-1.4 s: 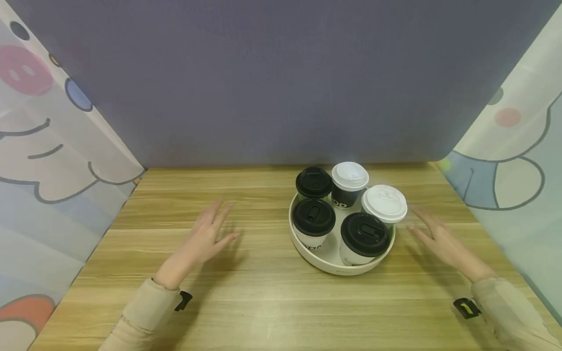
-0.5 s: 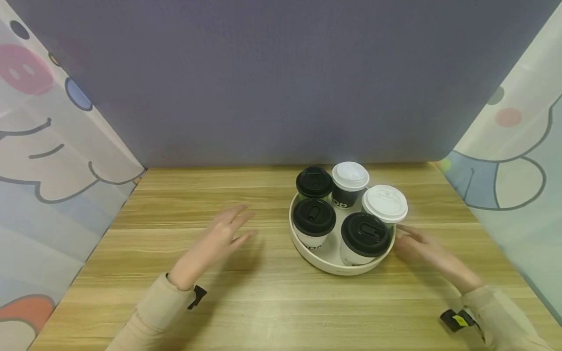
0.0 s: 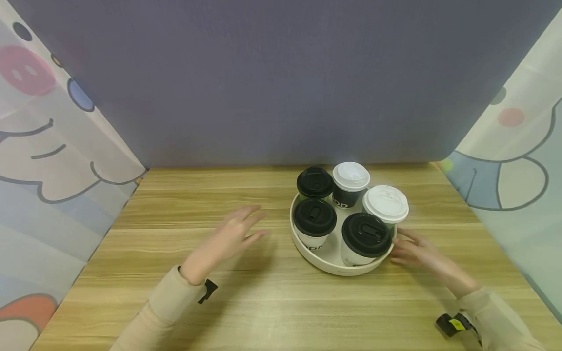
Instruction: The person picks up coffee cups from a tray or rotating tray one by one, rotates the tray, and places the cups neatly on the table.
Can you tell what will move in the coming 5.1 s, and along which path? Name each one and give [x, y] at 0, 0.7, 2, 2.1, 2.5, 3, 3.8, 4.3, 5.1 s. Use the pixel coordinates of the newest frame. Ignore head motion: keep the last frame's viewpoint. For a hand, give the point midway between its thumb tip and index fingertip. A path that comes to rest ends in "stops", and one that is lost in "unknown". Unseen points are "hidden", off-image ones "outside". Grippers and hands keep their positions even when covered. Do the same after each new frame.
white paper cup with black lid: [314, 223] [314, 223] [314, 223] [314, 223] [316, 223] [315, 224] [306, 207] [282, 199] [250, 192]
left hand: [264, 226] [287, 219] [332, 224] [332, 225] [332, 226] [331, 226] [320, 206] [294, 199] [255, 188]

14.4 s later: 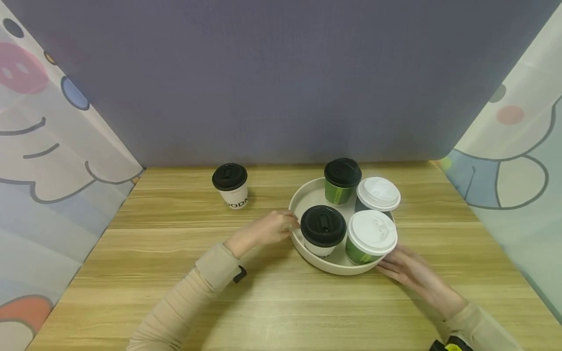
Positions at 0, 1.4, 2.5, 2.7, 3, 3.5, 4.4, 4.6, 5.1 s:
white paper cup with black lid: [322, 231] [322, 231] [324, 233] [324, 233] [323, 230] [314, 212] [289, 184] [282, 181] [274, 181]
left hand: [295, 233] [327, 218] [336, 235] [336, 235] [335, 231] [326, 212] [297, 176] [291, 172] [281, 170]

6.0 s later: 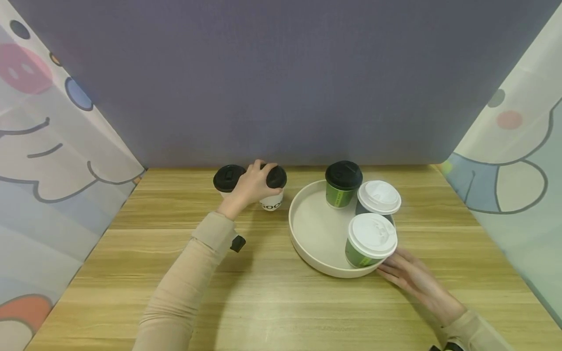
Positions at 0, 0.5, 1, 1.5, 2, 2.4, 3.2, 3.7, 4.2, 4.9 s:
left hand: [278, 177] [277, 178] [277, 179] [278, 178] [287, 184] [303, 211] [331, 255] [343, 270] [352, 278] [347, 277]
right hand: [391, 254] [391, 254] [389, 254] [387, 254] [390, 255] [392, 254] [388, 253] [396, 242] [401, 227] [398, 225]

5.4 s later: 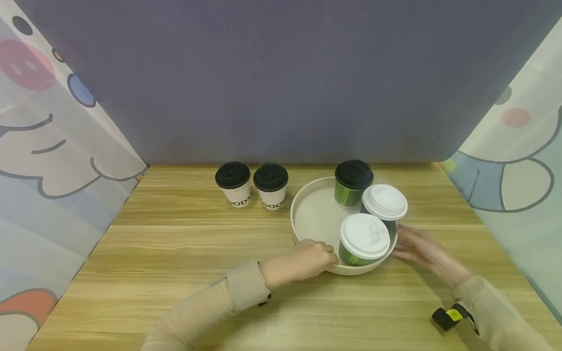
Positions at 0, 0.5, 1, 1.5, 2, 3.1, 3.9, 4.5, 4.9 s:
green paper cup with white lid: [364, 241] [364, 241] [364, 241] [364, 241] [364, 241] [364, 241] [364, 241] [333, 237] [333, 236]
left hand: [337, 274] [323, 268] [310, 257] [302, 248] [300, 244] [311, 217] [339, 224] [351, 237] [352, 241]
right hand: [397, 230] [401, 240] [401, 247] [393, 252] [394, 257] stops

